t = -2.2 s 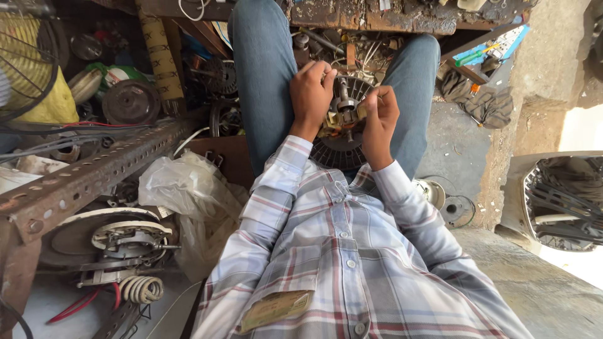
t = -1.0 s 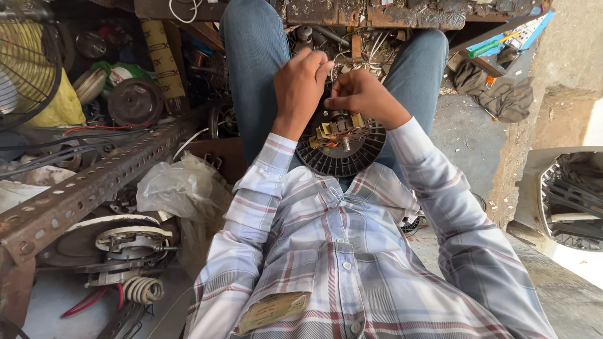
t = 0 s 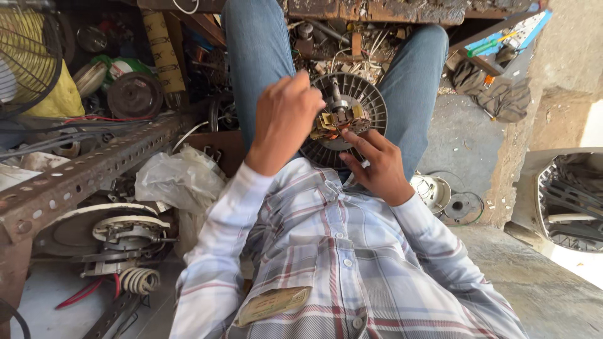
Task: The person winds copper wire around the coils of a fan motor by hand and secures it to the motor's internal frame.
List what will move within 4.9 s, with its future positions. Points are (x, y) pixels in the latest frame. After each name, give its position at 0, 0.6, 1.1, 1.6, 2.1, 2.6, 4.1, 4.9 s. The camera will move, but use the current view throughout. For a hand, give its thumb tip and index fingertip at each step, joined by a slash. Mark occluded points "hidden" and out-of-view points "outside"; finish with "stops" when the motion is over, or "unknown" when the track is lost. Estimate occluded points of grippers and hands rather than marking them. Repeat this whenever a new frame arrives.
thin copper winding wire: (327, 109) (352, 94) (328, 140) (347, 75) (335, 158) (334, 91) hidden (332, 102)
left hand: (319, 102)/(307, 109) (350, 113)/(347, 119) (316, 142)/(308, 148) (351, 57)/(343, 59) (334, 176)/(332, 175) (333, 79)/(325, 79) (357, 71)/(352, 77) (333, 89)/(320, 92)
right hand: (341, 158)/(343, 135) (350, 100)/(344, 97) (341, 157)/(339, 141) (346, 93)/(343, 85) (361, 108)/(367, 110) (349, 147)/(356, 139) (348, 79)/(345, 71) (346, 154)/(341, 139)

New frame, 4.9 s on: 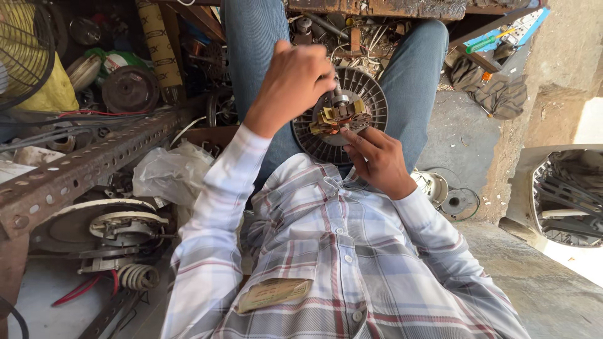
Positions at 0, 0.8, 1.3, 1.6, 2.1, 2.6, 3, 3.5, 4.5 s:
thin copper winding wire: (334, 96) (336, 154) (335, 85) (333, 107) (329, 149) (357, 71) (351, 129) (323, 105) (355, 153)
left hand: (335, 84)/(321, 86) (331, 166)/(328, 174) (338, 67)/(328, 66) (367, 46)/(362, 52) (333, 167)/(326, 168) (358, 56)/(353, 52) (349, 148)/(346, 153) (321, 95)/(310, 101) (351, 185)/(346, 186)
right hand: (348, 149)/(343, 133) (364, 81)/(364, 76) (350, 142)/(359, 135) (349, 82)/(346, 73) (351, 136)/(341, 126) (367, 94)/(375, 85) (359, 96)/(355, 92) (344, 152)/(344, 135) (371, 75)/(373, 68)

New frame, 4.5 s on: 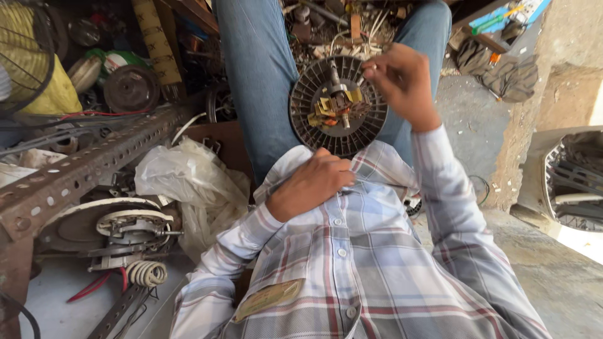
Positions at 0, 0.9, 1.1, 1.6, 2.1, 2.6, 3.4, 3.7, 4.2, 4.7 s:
thin copper winding wire: (351, 151) (357, 132) (354, 132) (366, 138) (378, 120) (365, 129) (353, 132) (352, 129) (362, 121) (338, 141)
left hand: (348, 184)/(343, 185) (370, 156)/(368, 153) (362, 162)/(358, 160) (370, 160)/(377, 147) (388, 137)/(392, 128) (370, 145)/(372, 140) (350, 149)/(352, 146) (355, 144)/(355, 141) (368, 138)/(368, 135) (332, 167)/(338, 153)
right hand: (366, 71)/(368, 64) (375, 108)/(341, 87) (376, 109)/(347, 92) (380, 106)/(346, 88) (384, 97)/(352, 82) (377, 106)/(344, 88) (374, 108)/(348, 92) (374, 104)/(343, 81) (374, 108)/(340, 94) (366, 106)/(344, 91)

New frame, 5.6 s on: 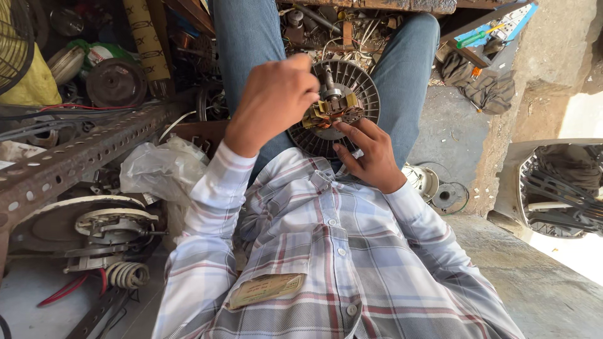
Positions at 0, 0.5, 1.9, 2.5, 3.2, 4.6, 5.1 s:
thin copper winding wire: (320, 100) (315, 90) (324, 82) (348, 114) (321, 95) (327, 77) (351, 102)
left hand: (318, 91)/(305, 93) (313, 80)/(302, 78) (320, 67)/(306, 71) (349, 133)/(350, 121) (319, 83)/(303, 91) (328, 63)/(319, 62) (349, 124)/(344, 129)
right hand: (336, 147)/(336, 122) (337, 138)/(337, 114) (340, 141)/(343, 128) (353, 89)/(348, 86) (339, 143)/(339, 119) (346, 124)/(357, 120) (348, 86)/(344, 82)

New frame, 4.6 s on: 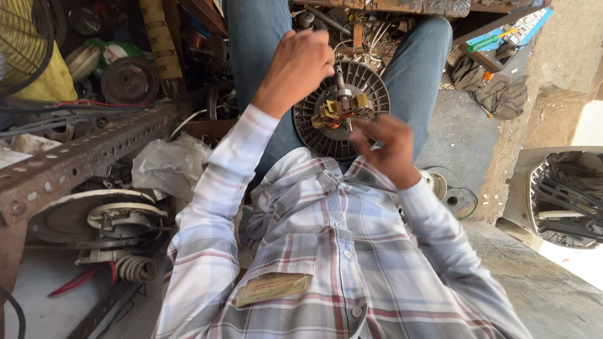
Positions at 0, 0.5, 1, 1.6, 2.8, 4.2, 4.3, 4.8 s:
thin copper winding wire: (334, 81) (358, 105) (329, 128) (344, 69) (342, 56) (361, 60) (362, 61) (331, 141)
left hand: (335, 67)/(325, 66) (356, 128)/(350, 132) (324, 133)/(311, 130) (352, 39)/(344, 41) (350, 33)/(341, 33) (356, 44)/(352, 51) (352, 81)/(349, 86) (334, 158)/(326, 160)
right hand: (353, 128)/(363, 123) (355, 89)/(350, 85) (346, 142)/(342, 127) (340, 81)/(336, 77) (344, 76)/(346, 73) (346, 73)/(345, 67) (355, 76)/(348, 72) (350, 126)/(346, 120)

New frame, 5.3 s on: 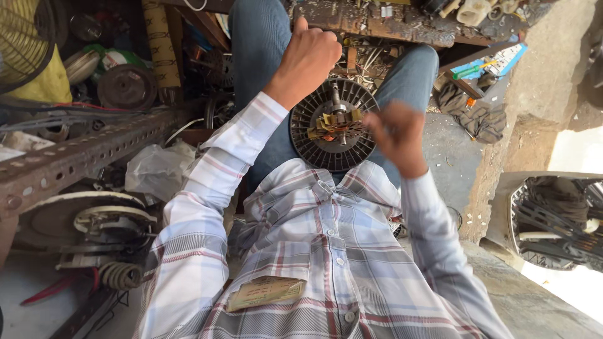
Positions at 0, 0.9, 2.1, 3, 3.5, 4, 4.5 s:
thin copper winding wire: (337, 68) (337, 65) (336, 95) (352, 85) (341, 157) (357, 133) (365, 118)
left hand: (327, 49)/(322, 62) (336, 44)/(330, 52) (340, 84)/(328, 81) (353, 72)/(340, 78) (337, 176)/(337, 169) (359, 138)/(356, 134) (363, 149)/(364, 131)
right hand: (362, 116)/(375, 122) (345, 95)/(344, 92) (349, 146)/(352, 134) (346, 95)/(353, 95) (373, 112)/(376, 114) (368, 139)/(363, 125) (371, 96)/(370, 95)

